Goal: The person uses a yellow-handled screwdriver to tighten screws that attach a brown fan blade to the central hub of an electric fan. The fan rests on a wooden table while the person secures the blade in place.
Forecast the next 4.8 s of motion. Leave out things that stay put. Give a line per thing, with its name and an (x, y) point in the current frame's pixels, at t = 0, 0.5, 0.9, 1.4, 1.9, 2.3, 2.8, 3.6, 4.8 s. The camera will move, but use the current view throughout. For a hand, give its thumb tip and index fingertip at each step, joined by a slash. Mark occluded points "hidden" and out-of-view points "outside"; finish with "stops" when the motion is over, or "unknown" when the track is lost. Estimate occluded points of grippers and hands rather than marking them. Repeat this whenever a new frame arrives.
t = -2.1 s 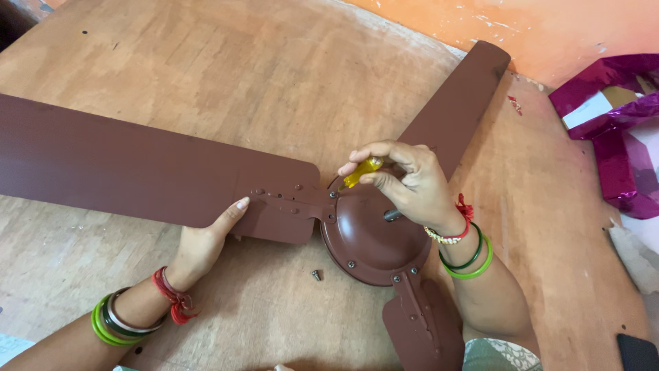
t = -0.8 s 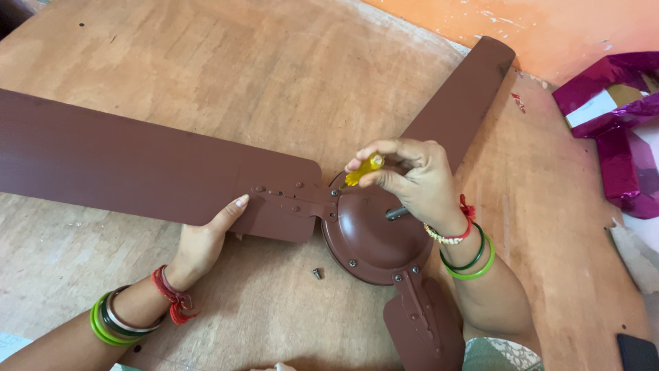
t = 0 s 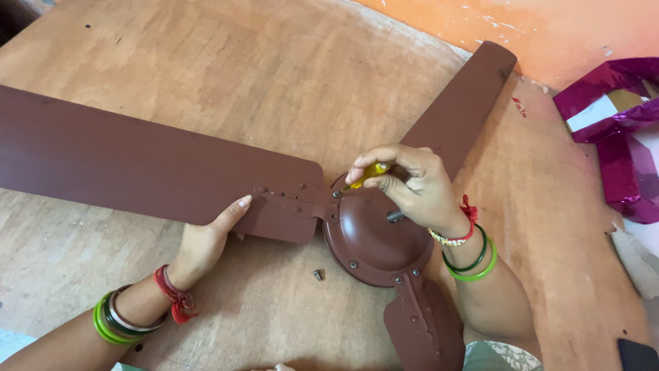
yellow-handled screwdriver: (364, 175) (363, 175) (364, 170) (365, 165) (364, 170) (375, 167) (340, 283) (374, 203) (387, 199)
brown fan blade: (157, 165) (158, 163) (159, 163) (152, 163) (157, 162) (156, 163) (146, 159) (150, 162) (161, 152)
left hand: (244, 198)/(245, 201) (244, 198)/(245, 199) (244, 198)/(245, 194) (244, 199)/(245, 200) (245, 197)/(245, 201) (244, 197)/(242, 197) (244, 198)/(246, 201) (245, 207)/(250, 192) (249, 204)/(256, 190)
right hand: (373, 175)/(361, 165) (370, 170)/(364, 162) (371, 167)/(366, 154) (370, 165)/(360, 143) (372, 166)/(368, 156) (383, 165)/(379, 141) (319, 292)/(322, 280) (353, 190)/(341, 173) (356, 197)/(353, 189)

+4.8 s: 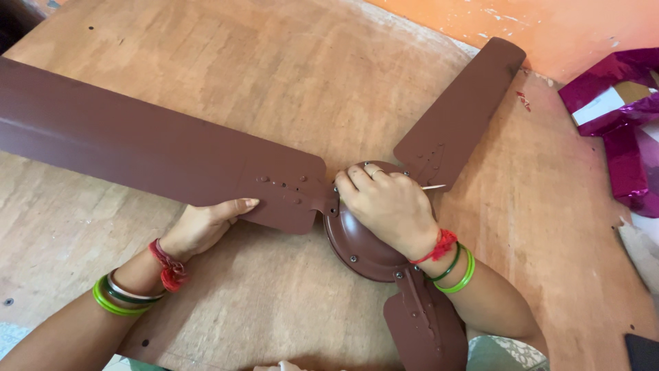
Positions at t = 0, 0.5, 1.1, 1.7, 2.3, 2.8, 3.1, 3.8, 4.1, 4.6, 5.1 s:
yellow-handled screwdriver: (386, 193) (347, 209) (348, 211) (347, 210) (370, 201) (365, 181) (374, 180) (371, 180) (371, 180) (366, 176) (359, 180)
right hand: (355, 191)/(353, 183) (341, 209)/(330, 203) (342, 208)/(333, 206) (342, 209)/(339, 205) (335, 202)/(339, 187) (358, 187)/(350, 168) (375, 177)/(372, 145) (373, 181)/(371, 146) (372, 183)/(370, 149) (362, 182)/(379, 144) (355, 189)/(373, 153)

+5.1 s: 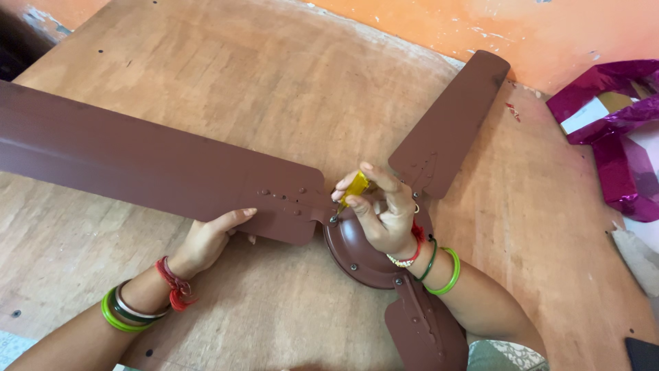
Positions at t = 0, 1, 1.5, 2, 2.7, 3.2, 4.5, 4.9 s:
yellow-handled screwdriver: (353, 190) (352, 188) (353, 187) (358, 186) (359, 189) (342, 196) (345, 189) (345, 191)
right hand: (350, 199)/(365, 164) (341, 203)/(359, 164) (350, 198)/(374, 161) (344, 195)/(359, 157) (353, 196)/(362, 155) (328, 209)/(327, 176) (331, 202)/(331, 188) (328, 204)/(332, 188)

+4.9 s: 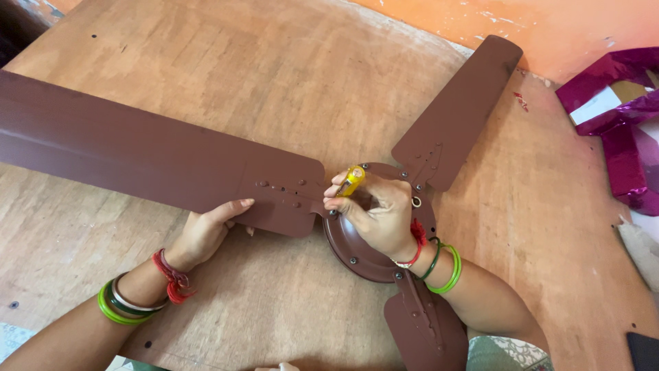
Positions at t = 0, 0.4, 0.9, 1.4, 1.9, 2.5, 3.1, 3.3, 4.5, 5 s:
yellow-handled screwdriver: (349, 184) (354, 175) (348, 181) (354, 177) (350, 176) (354, 170) (354, 175) (357, 173) (358, 179) (357, 179)
right hand: (331, 197)/(336, 181) (338, 188)/(336, 169) (332, 200)/(333, 184) (340, 190)/(336, 179) (333, 195)/(337, 182) (349, 182)/(363, 133) (342, 188)/(361, 144) (346, 184)/(366, 141) (360, 186)/(370, 148) (352, 190)/(364, 141)

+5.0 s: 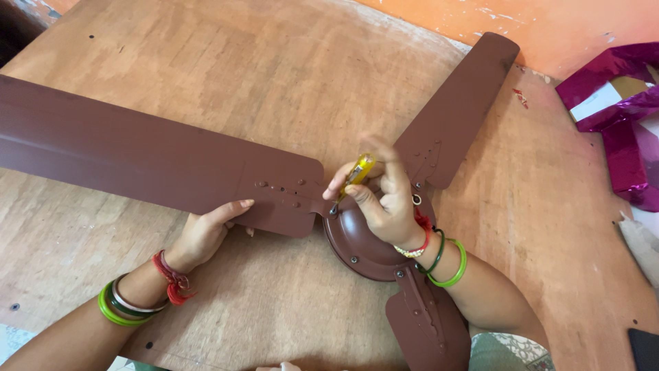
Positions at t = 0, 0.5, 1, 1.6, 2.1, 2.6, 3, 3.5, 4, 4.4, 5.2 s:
yellow-handled screwdriver: (355, 176) (355, 179) (370, 172) (365, 176) (364, 176) (351, 186) (353, 191) (355, 174) (364, 181) stops
left hand: (244, 201)/(249, 197) (244, 201)/(249, 197) (244, 202)/(250, 198) (244, 203)/(250, 200) (245, 202)/(251, 201) (243, 202)/(249, 200) (244, 202)/(250, 200) (244, 203)/(250, 200) (247, 202)/(252, 201) (247, 205)/(259, 200) outside/(381, 353)
right hand: (350, 187)/(362, 139) (346, 191)/(346, 165) (369, 174)/(371, 145) (356, 182)/(366, 155) (346, 188)/(378, 145) (353, 190)/(345, 168) (351, 195)/(341, 177) (340, 187)/(357, 156) (358, 188)/(361, 160) (355, 186)/(355, 162) (360, 187)/(358, 159)

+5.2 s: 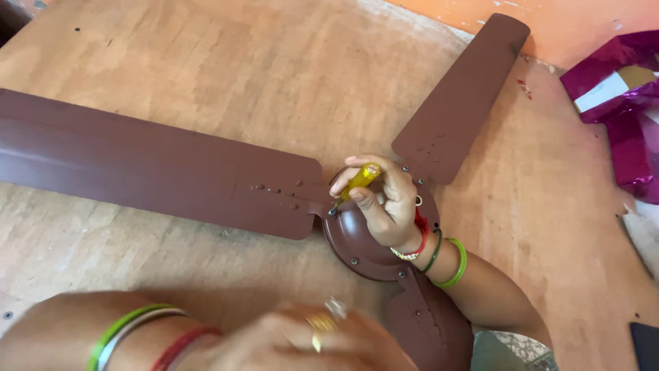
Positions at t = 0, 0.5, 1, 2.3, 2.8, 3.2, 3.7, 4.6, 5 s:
left hand: outside outside (324, 369)/(354, 368) (501, 369)/(486, 349) (305, 364)/(323, 347) (276, 362)/(279, 341) (286, 303)/(269, 289) (332, 212)/(327, 204) (326, 207)/(327, 204)
right hand: (354, 191)/(351, 161) (346, 197)/(345, 166) (353, 196)/(352, 164) (352, 197)/(352, 165) (349, 197)/(347, 164) (347, 196)/(347, 163) (345, 198)/(344, 166) (340, 194)/(345, 148) (355, 183)/(343, 168)

